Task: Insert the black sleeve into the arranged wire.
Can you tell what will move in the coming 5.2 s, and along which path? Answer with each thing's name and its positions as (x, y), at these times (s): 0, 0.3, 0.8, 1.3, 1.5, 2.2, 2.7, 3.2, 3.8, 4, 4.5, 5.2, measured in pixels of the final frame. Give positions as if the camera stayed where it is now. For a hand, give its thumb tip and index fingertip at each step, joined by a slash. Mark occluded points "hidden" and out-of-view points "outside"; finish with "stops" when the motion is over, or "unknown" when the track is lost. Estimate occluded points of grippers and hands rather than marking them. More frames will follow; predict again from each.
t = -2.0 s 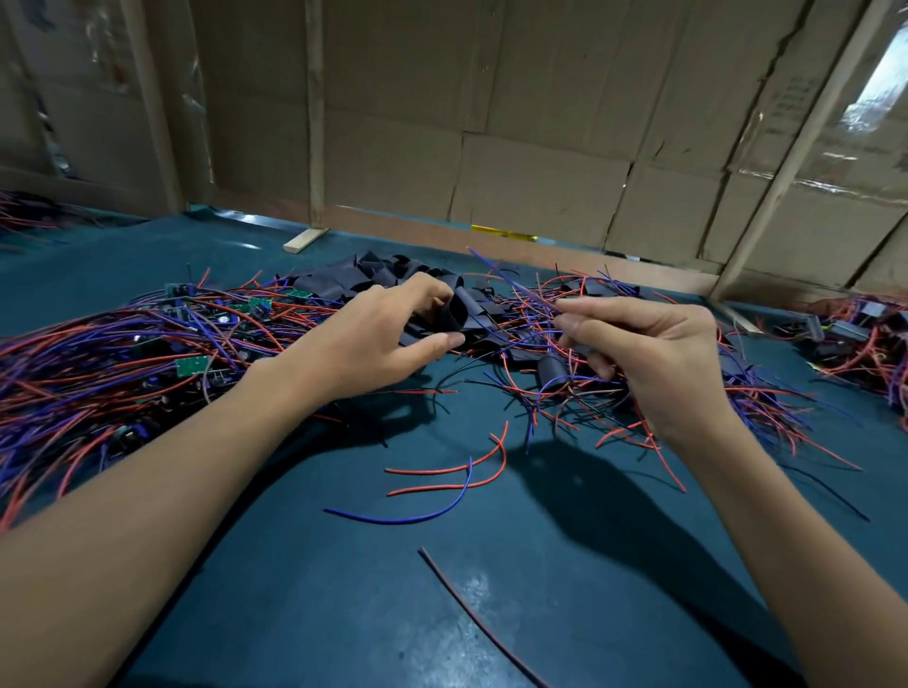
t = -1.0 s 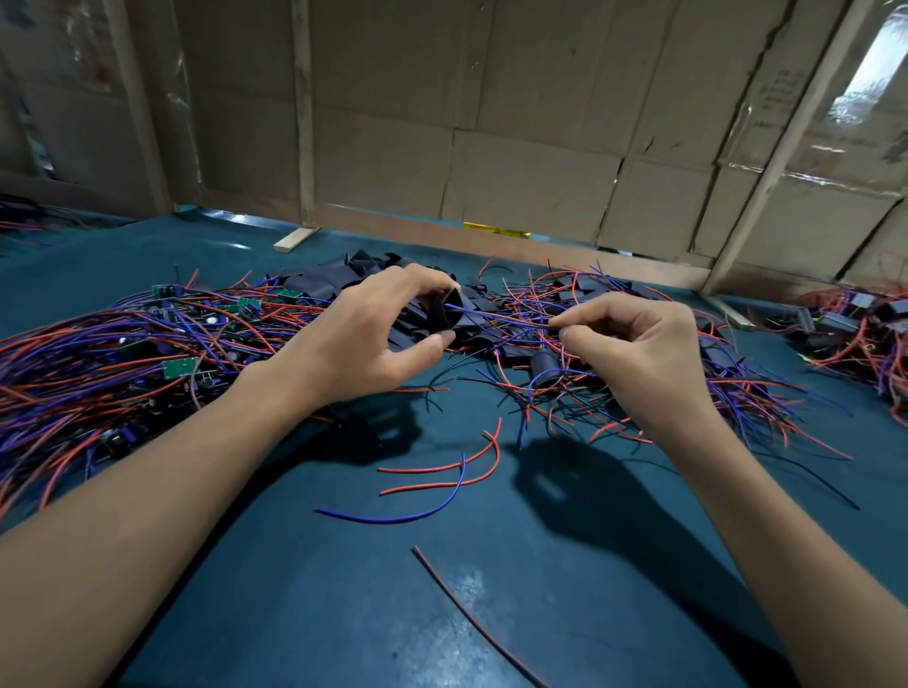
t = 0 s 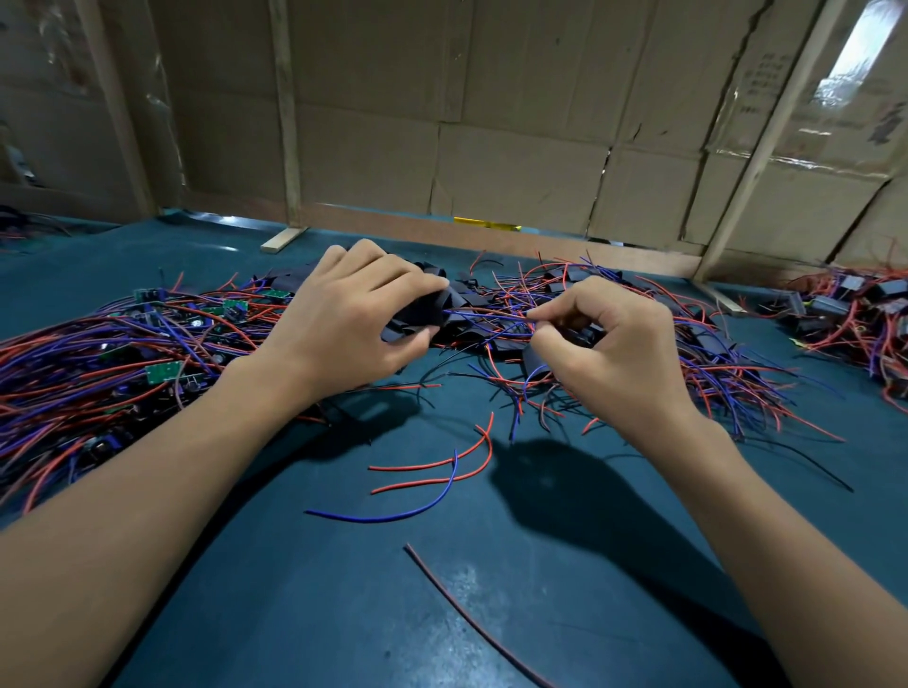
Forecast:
black sleeve: (426, 308) (463, 328) (461, 332) (455, 329) (459, 326) (471, 326) (471, 331) (474, 330) (629, 248) (629, 308) hidden hidden
small circuit board with wires: (536, 323) (507, 332) (494, 337) (497, 328) (494, 328) (490, 325) (486, 329) (483, 330) (625, 248) hidden hidden hidden
left hand: (427, 320)/(433, 280) (465, 337)/(467, 299) (468, 339)/(469, 304) (457, 334)/(476, 292) (450, 332)/(472, 308) (448, 339)/(488, 291) (446, 346)/(482, 285) (450, 343)/(471, 305) (409, 340)/(401, 292) (425, 360)/(405, 341) (428, 391)/(401, 372) (471, 339)/(469, 309)
right hand: (547, 326)/(533, 320) (523, 334)/(492, 314) (495, 347)/(510, 350) (512, 344)/(506, 311) (515, 331)/(508, 310) (501, 335)/(502, 316) (490, 341)/(504, 325) (489, 332)/(494, 319) (661, 259)/(663, 255) (644, 319)/(640, 299) (471, 378)/(457, 359) (484, 337)/(478, 308)

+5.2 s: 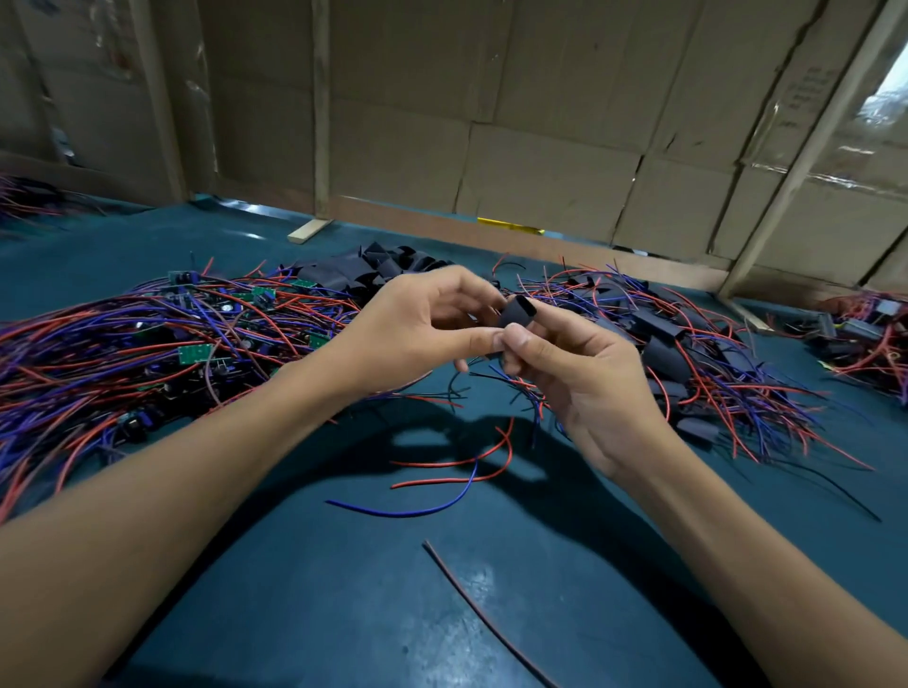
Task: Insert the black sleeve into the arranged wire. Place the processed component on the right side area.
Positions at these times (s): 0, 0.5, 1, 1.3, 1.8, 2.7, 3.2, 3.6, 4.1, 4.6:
black sleeve: (518, 312) (530, 326) (539, 315) (549, 309) (562, 310) (612, 289) (545, 309) (547, 306) (558, 302) (550, 308)
small circuit board with wires: hidden (408, 374) (493, 336) (495, 327) (496, 351) (472, 380) (506, 315) stops
left hand: (499, 341)/(498, 310) (419, 371)/(398, 374) (491, 331)/(503, 324) (491, 327)/(499, 324) (512, 366)/(503, 324) (472, 386)/(472, 374) (512, 332)/(506, 317) (510, 330)/(497, 319) (510, 318)/(506, 304) (503, 317)/(498, 307)
right hand: (513, 340)/(507, 311) (537, 325)/(534, 317) (553, 313)/(557, 312) (565, 306)/(558, 306) (561, 305)/(581, 305) (609, 286)/(623, 287) (559, 304)/(560, 308) (563, 302)/(552, 306) (573, 301)/(566, 297) (554, 308)/(559, 310)

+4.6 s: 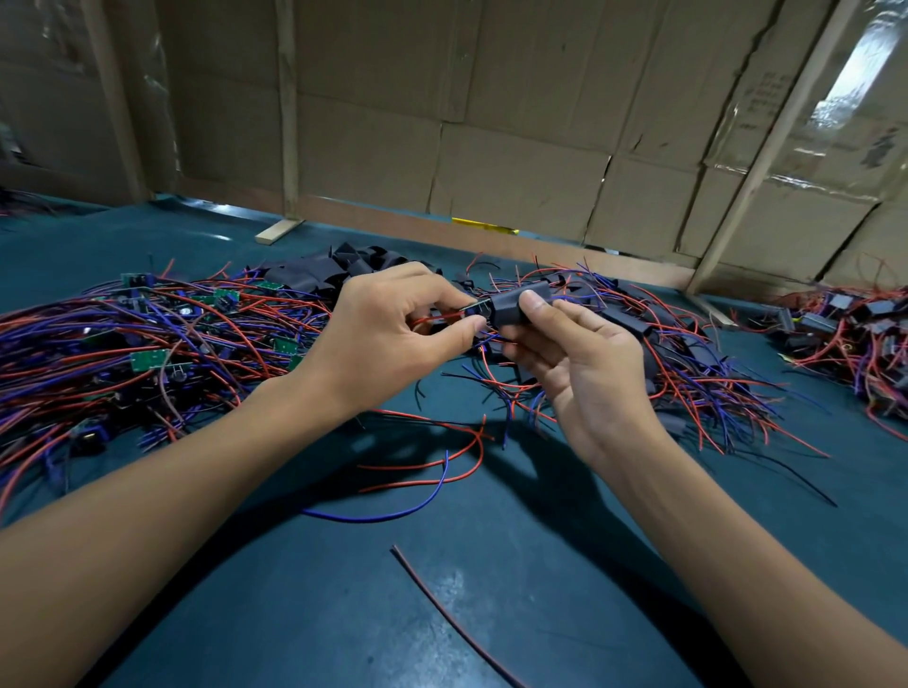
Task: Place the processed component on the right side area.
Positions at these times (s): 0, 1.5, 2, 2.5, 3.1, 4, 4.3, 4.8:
black sleeve: (516, 306) (627, 321) (631, 336) (635, 355) stops
small circuit board with wires: hidden (335, 408) (410, 276) (479, 338) (482, 337) (504, 370) (523, 370) (526, 397)
left hand: (471, 316)/(466, 307) (340, 433)/(371, 393) (399, 264)/(417, 240) (474, 332)/(481, 311) (477, 333)/(499, 330) (506, 382)/(495, 360) (503, 377)/(490, 356) (515, 394)/(521, 378)
right hand: (522, 306)/(527, 308) (656, 314)/(677, 307) (522, 315)/(540, 324) (506, 316)/(481, 344) (491, 346)/(482, 314) (488, 352)/(480, 352) (508, 334)/(500, 340) (578, 279)/(549, 281)

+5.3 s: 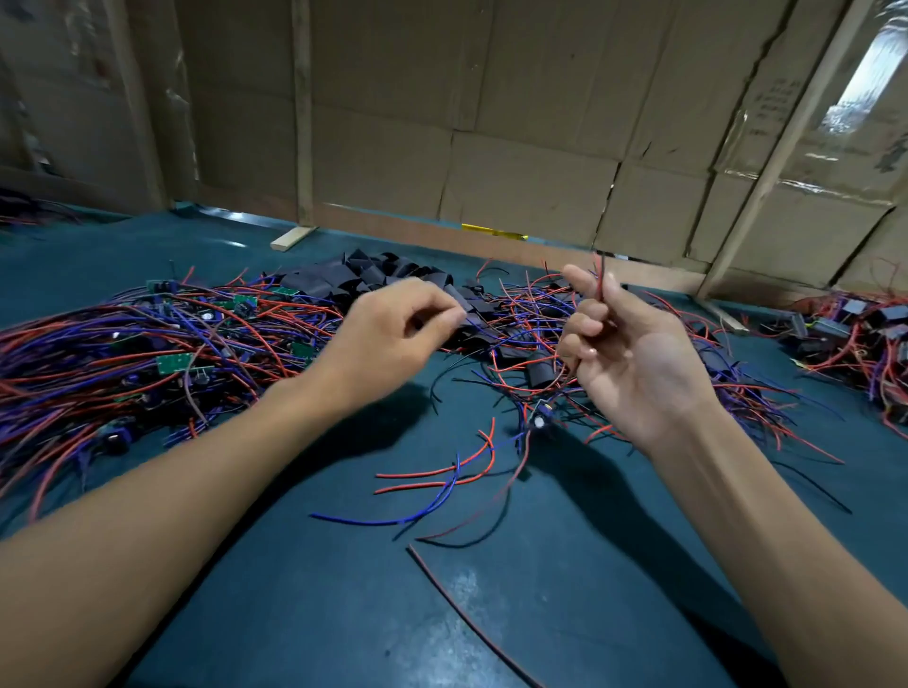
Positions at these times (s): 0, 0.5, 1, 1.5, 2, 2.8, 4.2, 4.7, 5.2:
small circuit board with wires: (539, 417) (553, 428) (544, 444) (550, 445) (550, 445) (552, 443) (551, 433) stops
black sleeve: hidden hidden hidden (437, 347) (476, 334) (476, 325) (492, 344) stops
left hand: (457, 314)/(461, 314) (402, 332)/(410, 315) (437, 351)/(437, 347) (447, 362)/(468, 320) (466, 330)/(486, 311) (460, 310)/(480, 306) (466, 338)/(477, 317) (469, 337)/(474, 302) (471, 326)/(481, 295)
right hand: (598, 276)/(561, 277) (552, 297)/(523, 299) (522, 325)/(509, 344) (517, 337)/(505, 356) (518, 335)/(502, 351) (511, 336)/(505, 343) (535, 362)/(520, 338) (513, 338)/(501, 320) (515, 343)/(504, 320)

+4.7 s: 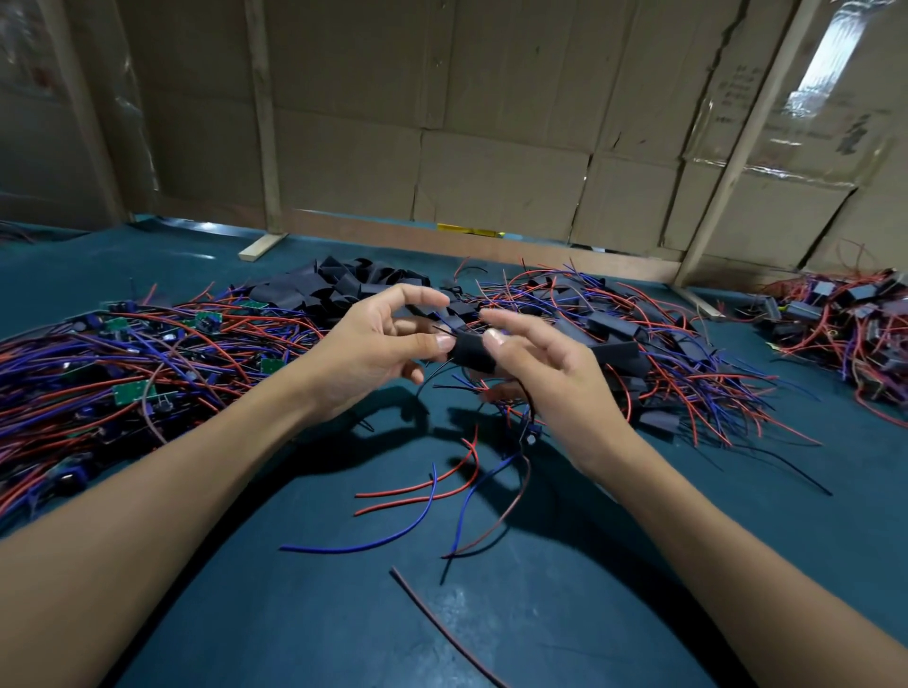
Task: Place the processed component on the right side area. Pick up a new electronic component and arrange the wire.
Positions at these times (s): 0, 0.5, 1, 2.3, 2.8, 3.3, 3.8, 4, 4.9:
small circuit board with wires: (532, 433) (528, 434) (518, 437) (521, 387) (506, 370) (556, 349) (549, 342) (551, 343) (544, 350)
black sleeve: (472, 352) (476, 347) (487, 352) (518, 351) (506, 341) (560, 333) (562, 329) (562, 329) (553, 327)
left hand: (446, 344)/(449, 307) (447, 333)/(455, 300) (466, 326)/(465, 320) (428, 252)/(427, 247) (405, 248)/(400, 254) (535, 333)/(496, 330) (536, 363)/(507, 345) (540, 366)/(534, 363) (537, 358)/(530, 359)
right hand: (490, 343)/(477, 324) (493, 348)/(481, 325) (472, 375)/(488, 319) (533, 288)/(503, 357) (519, 293)/(480, 347) (579, 281)/(549, 320) (592, 274)/(514, 337) (591, 280)/(504, 311) (594, 280)/(521, 319)

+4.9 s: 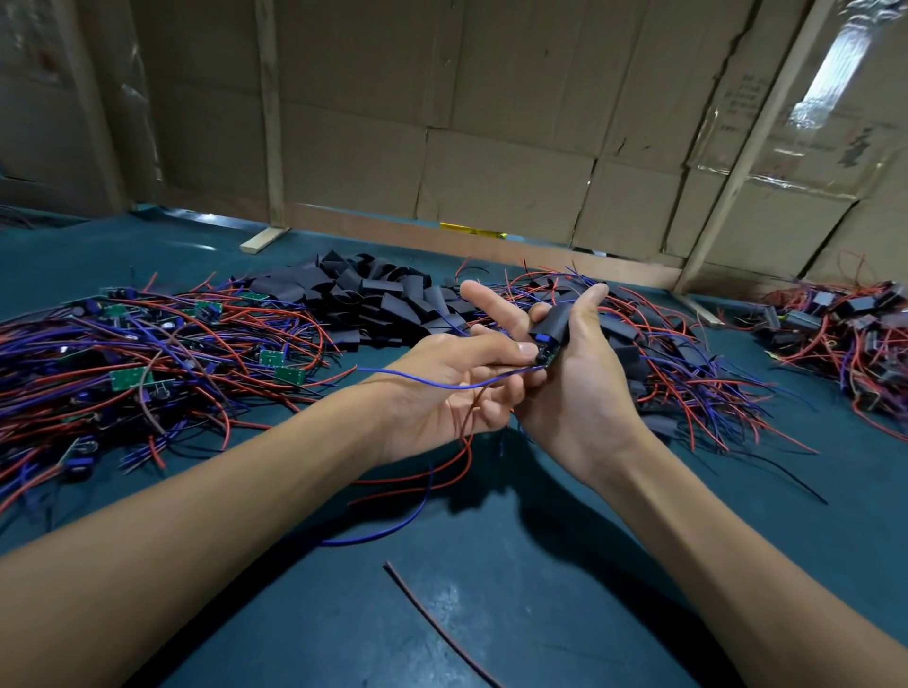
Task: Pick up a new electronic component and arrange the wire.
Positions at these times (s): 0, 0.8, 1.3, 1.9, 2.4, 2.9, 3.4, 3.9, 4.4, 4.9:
small circuit board with wires: (545, 349) (539, 340) (541, 339) (646, 217) hidden hidden hidden hidden hidden hidden
black sleeve: (555, 326) (554, 326) (552, 332) (650, 210) hidden hidden hidden hidden hidden hidden
small circuit board with wires: hidden hidden hidden hidden (273, 365) (320, 356) (462, 336) (502, 416) (489, 423) (489, 424)
black sleeve: hidden hidden hidden hidden hidden hidden hidden hidden (403, 311) (417, 293)
left hand: (538, 357)/(531, 356) (537, 339)/(540, 327) (530, 344)/(537, 337) (484, 313)/(498, 311) (274, 379)/(272, 364) (315, 359)/(311, 352) (451, 353)/(453, 333) (397, 306)/(389, 306) (404, 328)/(392, 289) (402, 260)/(439, 284)
right hand: (597, 280)/(523, 317) (587, 283)/(482, 315) (568, 308)/(477, 328) (635, 193)/(590, 219) (526, 345)/(545, 275) (416, 394)/(389, 367) (489, 302)/(451, 303) (554, 313)/(522, 320) (520, 313)/(487, 323) (478, 332)/(467, 336)

